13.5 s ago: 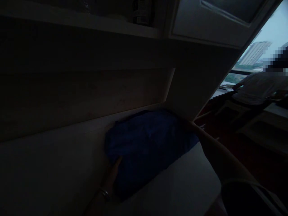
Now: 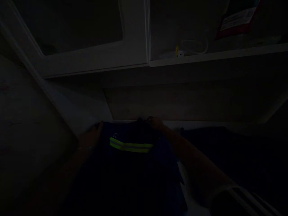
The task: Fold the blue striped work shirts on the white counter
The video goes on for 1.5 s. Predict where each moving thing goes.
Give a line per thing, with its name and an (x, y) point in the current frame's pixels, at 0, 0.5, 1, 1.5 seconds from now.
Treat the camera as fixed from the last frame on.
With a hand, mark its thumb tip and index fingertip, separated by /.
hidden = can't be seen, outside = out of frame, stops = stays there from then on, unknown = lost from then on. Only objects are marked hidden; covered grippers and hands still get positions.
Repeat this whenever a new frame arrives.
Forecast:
navy shirt with wide reflective stripe: (128, 171) (135, 163) stops
navy shirt with wide reflective stripe: (234, 162) (234, 162) (234, 162) (238, 178)
right hand: (147, 121)/(148, 120) (163, 166)/(158, 150) (198, 148)/(197, 142) outside

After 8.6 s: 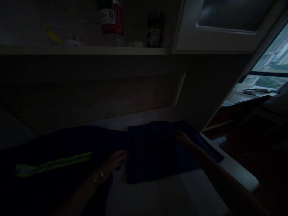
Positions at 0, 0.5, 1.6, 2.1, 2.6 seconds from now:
navy striped shirt with chest logos: (166, 151) (167, 152) (178, 187) stops
left hand: (125, 154)/(127, 153) (140, 141)/(140, 143) outside unknown
right hand: (171, 133)/(169, 135) (191, 133)/(192, 134) (198, 158)/(196, 161) (216, 185)/(214, 190) (256, 200)/(251, 197)

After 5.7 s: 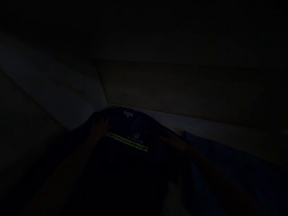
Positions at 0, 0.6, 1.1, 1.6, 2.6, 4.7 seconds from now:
navy striped shirt with chest logos: (122, 165) (119, 164) (125, 157) stops
blue shirt with thin yellow stripes: (238, 177) (238, 177) (238, 177) (246, 200) outside hidden
left hand: (109, 126)/(109, 118) (151, 159)/(150, 160) unknown

